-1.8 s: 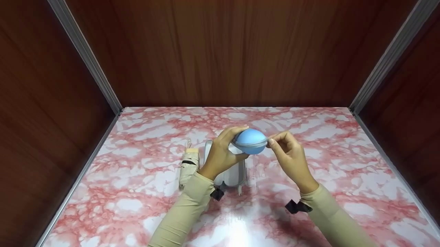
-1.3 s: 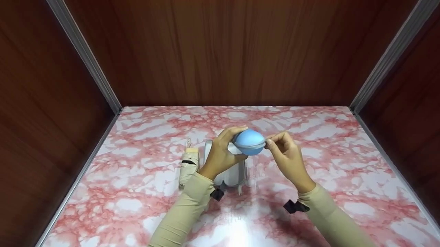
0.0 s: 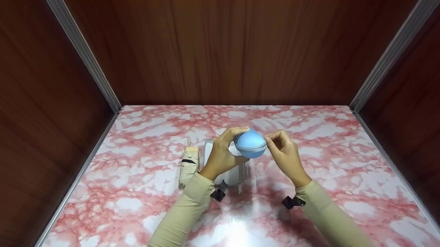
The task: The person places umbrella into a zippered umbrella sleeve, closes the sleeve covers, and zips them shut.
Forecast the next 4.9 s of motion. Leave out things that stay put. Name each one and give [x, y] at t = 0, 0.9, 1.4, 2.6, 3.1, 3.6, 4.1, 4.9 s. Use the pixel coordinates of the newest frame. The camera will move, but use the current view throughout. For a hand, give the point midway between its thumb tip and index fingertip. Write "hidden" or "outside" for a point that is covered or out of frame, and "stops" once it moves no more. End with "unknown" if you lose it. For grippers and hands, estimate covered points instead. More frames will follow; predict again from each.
left hand: [253, 141] [253, 143] [251, 140] [237, 136] [241, 142] [240, 138] stops
right hand: [270, 138] [262, 141] [259, 141] [265, 143] [264, 145] [263, 143] [253, 146] [251, 143]

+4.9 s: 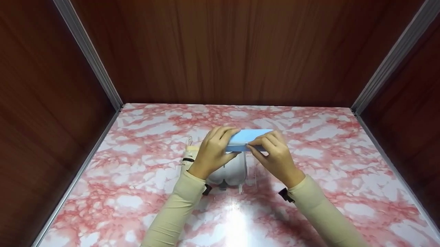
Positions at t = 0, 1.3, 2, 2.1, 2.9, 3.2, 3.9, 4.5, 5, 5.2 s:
left hand: [243, 138] [242, 139] [237, 139] stops
right hand: [253, 143] [260, 145] [266, 143] [267, 143] [272, 141] [275, 140] [277, 140] [279, 138] stops

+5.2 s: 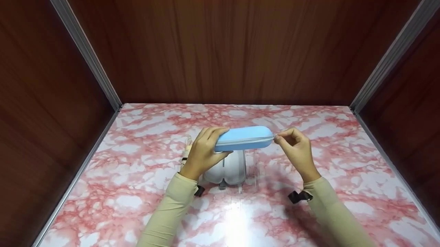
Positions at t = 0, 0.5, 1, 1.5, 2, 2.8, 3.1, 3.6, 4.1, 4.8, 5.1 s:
left hand: [234, 138] [234, 138] [233, 138] [234, 140] [236, 142] [244, 142] [251, 143] [250, 141] [246, 139] stops
right hand: [280, 135] [280, 134] [279, 134] [270, 137] [269, 139] [265, 141] [259, 143] [256, 143] [259, 143] [259, 145] [260, 147]

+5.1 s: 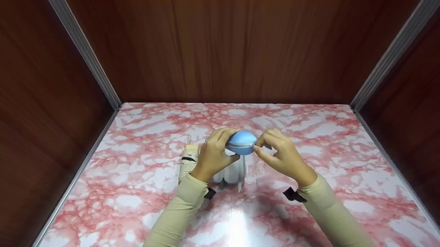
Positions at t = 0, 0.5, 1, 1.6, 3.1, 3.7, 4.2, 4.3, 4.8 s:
blue zippered umbrella case: [241, 143] [239, 141] [241, 142] [241, 143] [241, 144] [240, 144] [242, 143] [244, 143] [249, 146]
left hand: [242, 140] [240, 139] [241, 140] [242, 140] [246, 143] [246, 144] [250, 148] [250, 149] [254, 151]
right hand: [260, 146] [260, 145] [266, 143] [267, 143] [267, 147] [264, 145] [260, 135] stops

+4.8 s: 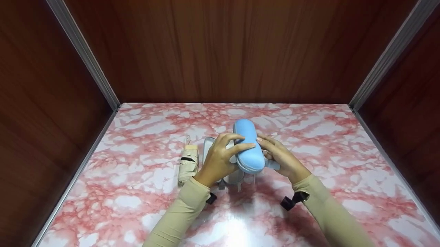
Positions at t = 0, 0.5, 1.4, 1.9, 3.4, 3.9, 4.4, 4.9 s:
blue zippered umbrella case: [248, 145] [248, 144] [259, 147] [269, 154] [277, 161] stops
left hand: [253, 151] [246, 143] [256, 140] [268, 146] [277, 153] [279, 154] [273, 149] [260, 141]
right hand: [259, 135] [261, 133] [271, 135] [279, 141] [287, 148] [288, 147] [290, 139] [274, 138]

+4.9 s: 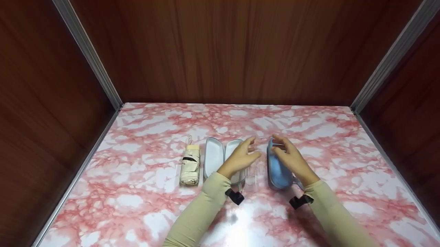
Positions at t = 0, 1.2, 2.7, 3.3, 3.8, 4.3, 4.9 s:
folded beige umbrella: [190, 165] [190, 165] [191, 165] [192, 165] [192, 165] [190, 162] [210, 165]
left hand: [262, 142] [220, 158] [196, 154] [198, 161] [197, 160] [195, 155] [215, 166]
right hand: [275, 139] [246, 150] stops

